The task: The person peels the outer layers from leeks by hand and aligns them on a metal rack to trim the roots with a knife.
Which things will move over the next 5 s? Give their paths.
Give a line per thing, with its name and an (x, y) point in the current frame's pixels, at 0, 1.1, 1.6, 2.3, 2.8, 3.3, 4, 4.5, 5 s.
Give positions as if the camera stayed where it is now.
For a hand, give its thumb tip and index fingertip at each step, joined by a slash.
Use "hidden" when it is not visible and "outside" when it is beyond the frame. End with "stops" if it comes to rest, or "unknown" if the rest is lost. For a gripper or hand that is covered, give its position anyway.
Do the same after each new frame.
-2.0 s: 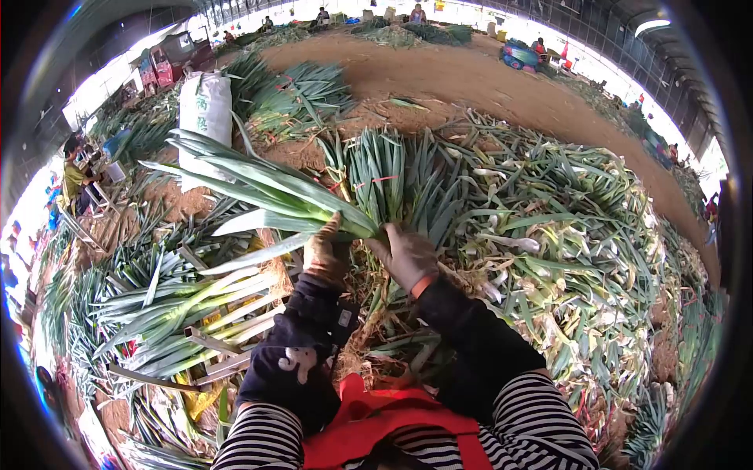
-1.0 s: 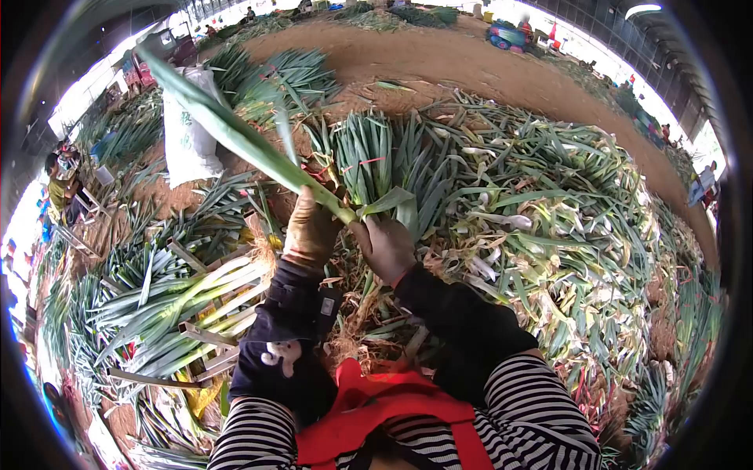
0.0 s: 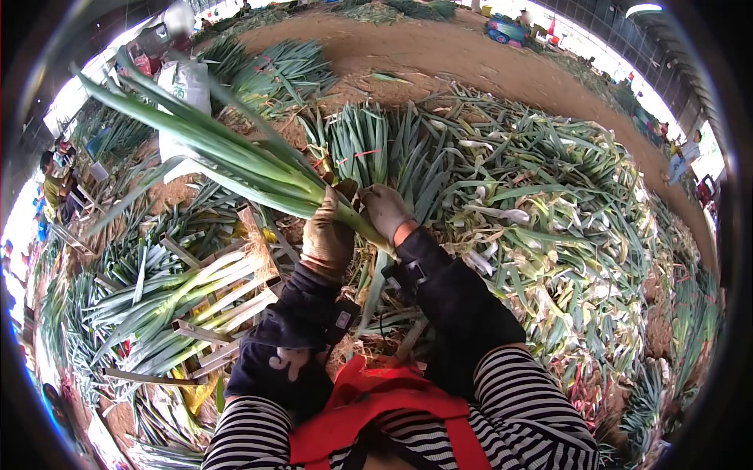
leek with long green leaves: (296, 190) (274, 199) (237, 217) (269, 196) (282, 197) (253, 194) (238, 231) (221, 218) (254, 206)
left hand: (328, 191)/(344, 185) (273, 184)/(290, 174) (201, 190)/(218, 182) (274, 184)/(290, 165) (290, 188)/(308, 168) (236, 184)/(275, 172) (198, 201)/(221, 199) (191, 198)/(206, 199) (240, 183)/(252, 188)
right hand: (361, 192)/(365, 195) (369, 192)/(372, 203) (455, 165)/(456, 187) (352, 246)/(352, 234) (351, 253)/(341, 243) (370, 283)/(370, 270) (376, 244)/(350, 260) (496, 197)/(512, 183) (381, 232)/(386, 215)

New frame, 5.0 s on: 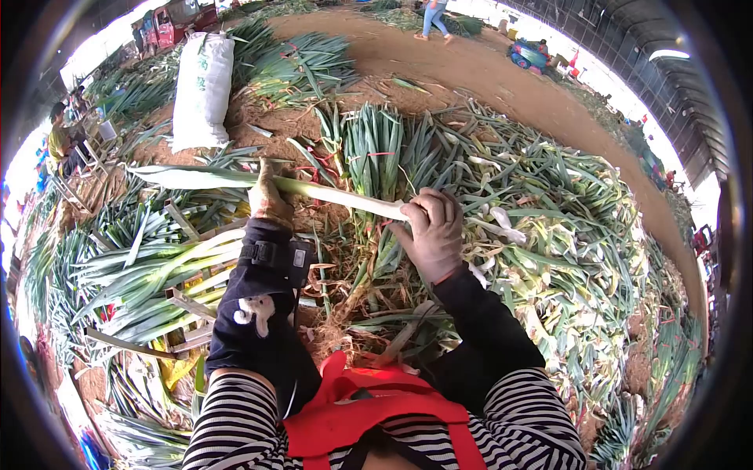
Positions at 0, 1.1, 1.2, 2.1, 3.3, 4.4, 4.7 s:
leek with long green leaves: (277, 183) (287, 173) (285, 179) (86, 377) hidden hidden hidden
large leek with fanned green leaves: (386, 253) (386, 253) (386, 253) (386, 253) (386, 253) (483, 159) (454, 164)
left hand: (263, 159)/(273, 166) (291, 169)/(300, 158) (287, 168)/(299, 164) (76, 361)/(79, 365) (140, 372)/(126, 370) (329, 225)/(333, 200) (393, 170)/(387, 158)
right hand: (398, 227)/(408, 211) (409, 264)/(412, 229) (378, 298)/(379, 277) (342, 291)/(341, 286) (364, 290)/(362, 300) (431, 199)/(431, 192) (446, 208)/(443, 190)

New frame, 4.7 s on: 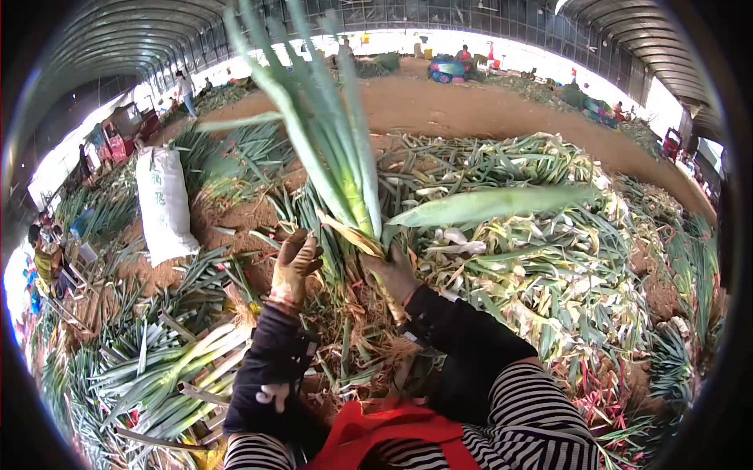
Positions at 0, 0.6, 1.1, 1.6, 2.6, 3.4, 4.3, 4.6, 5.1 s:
large leek with fanned green leaves: (359, 217) (295, 242) (250, 264) (264, 282) (276, 256) (247, 281) (286, 284) (260, 281) (232, 267)
left hand: (309, 243)/(307, 233) (269, 242)/(286, 230) (198, 269)/(211, 251) (236, 258)/(261, 237) (258, 254)/(282, 241) (221, 260)/(245, 258) (258, 260)/(279, 263) (234, 258)/(245, 260) (208, 258)/(236, 251)
right hand: (373, 254)/(367, 240) (377, 239)/(363, 242) (488, 251)/(494, 240) (320, 297)/(312, 298) (330, 258)/(323, 265) (363, 339)/(366, 327) (426, 350)/(431, 345) (451, 347)/(456, 340) (507, 151)/(523, 139)

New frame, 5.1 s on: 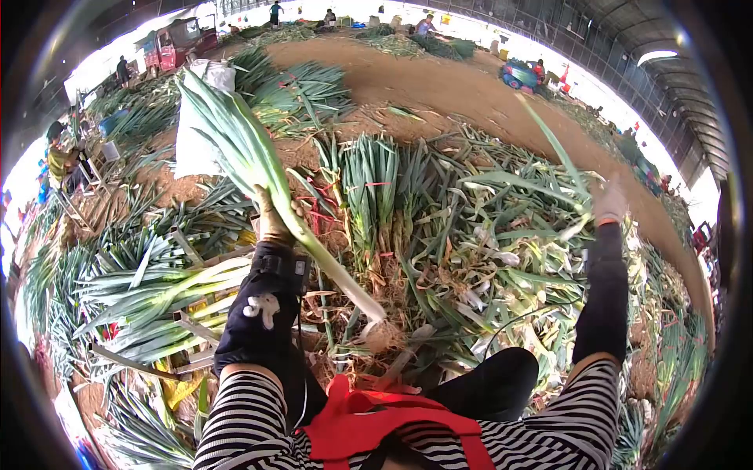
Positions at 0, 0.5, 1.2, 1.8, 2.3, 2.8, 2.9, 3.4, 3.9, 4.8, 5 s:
large leek with fanned green leaves: (280, 202) (313, 197) (300, 187) (256, 208) (242, 215) (312, 189) (342, 199) (349, 209) (332, 214) (199, 212) (210, 213)
left hand: (254, 185)/(287, 186) (307, 196)/(319, 187) (293, 199)/(305, 168) (259, 187)/(263, 189) (238, 186)/(244, 199) (304, 188)/(313, 178) (349, 207)/(339, 185) (340, 202)/(353, 198) (338, 214)/(345, 211) (199, 199)/(203, 182) (212, 196)/(216, 188)
right hand: (583, 184)/(599, 179) (349, 258)/(362, 233) (369, 224)/(379, 217) (375, 291)/(373, 288) (465, 298)/(466, 282) (371, 245)/(379, 223) (355, 229)/(373, 210) (370, 224)/(369, 226) (381, 229)/(377, 225) (526, 230)/(515, 228) (509, 225)/(495, 232)

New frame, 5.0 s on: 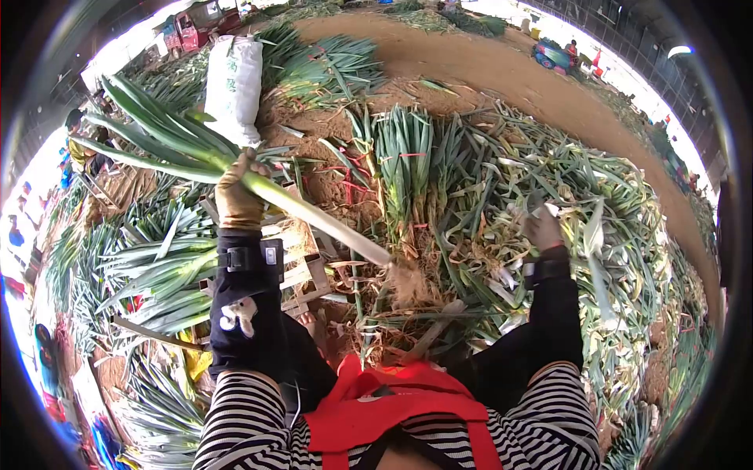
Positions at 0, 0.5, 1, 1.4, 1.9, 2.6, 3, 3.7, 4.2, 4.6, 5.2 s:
large leek with fanned green leaves: (241, 176) (288, 159) (296, 155) (297, 151) (264, 167) (246, 191) (262, 176) (267, 175) (248, 183) (233, 191) (281, 162)
left hand: (243, 159)/(248, 151) (325, 165)/(310, 155) (332, 158)/(312, 149) (337, 159)/(312, 151) (308, 164)/(275, 166) (241, 166)/(245, 175) (261, 154)/(263, 158) (271, 154)/(276, 154) (238, 164)/(245, 155) (220, 175)/(234, 157) (291, 149)/(292, 150)
right hand: (547, 202)/(532, 208) (389, 224)/(399, 203) (388, 222)/(399, 211) (389, 221)/(399, 212) (375, 242)/(376, 237) (471, 222)/(476, 208) (401, 235)/(406, 233) (389, 231)/(397, 228) (419, 210)/(407, 211) (437, 215)/(433, 205) (413, 266)/(425, 241)

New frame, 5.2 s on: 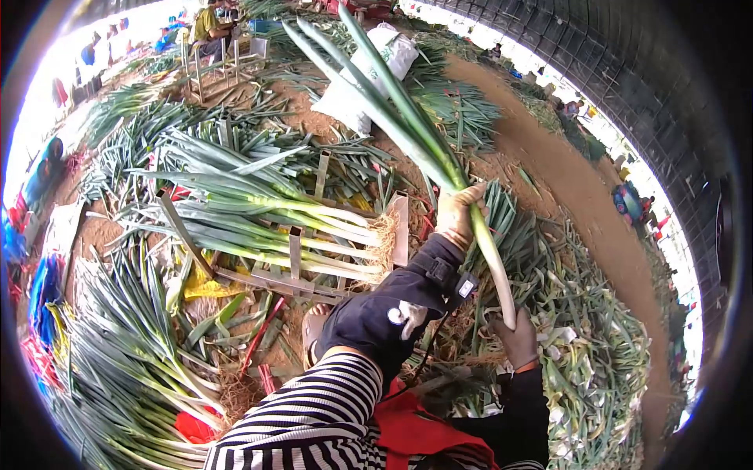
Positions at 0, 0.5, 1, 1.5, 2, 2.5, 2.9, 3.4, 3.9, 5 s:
large leek with fanned green leaves: (453, 184) (287, 147) (107, 328) (155, 350) hidden hidden hidden hidden hidden hidden
bundle of unpeeled leeks: (497, 235) (497, 235) (497, 235) (497, 235) (497, 235) (497, 235) (487, 236) (475, 248) stops
left hand: (480, 185)/(474, 185) (279, 139)/(272, 140) (119, 319)/(108, 320) (171, 353)/(162, 347) (277, 146)/(298, 147) (439, 288)/(438, 284) (436, 290)/(444, 278) (439, 292)/(434, 279) (434, 284)/(436, 270) (440, 286)/(444, 269)
right hand: (493, 322)/(507, 308) (417, 299)/(424, 274) (388, 277)/(389, 272) (407, 323)/(410, 322) (438, 332)/(444, 328) (442, 306)/(455, 310) (441, 298)/(452, 289) (463, 294)/(474, 299) (473, 296)/(488, 299) (459, 288)/(464, 294)

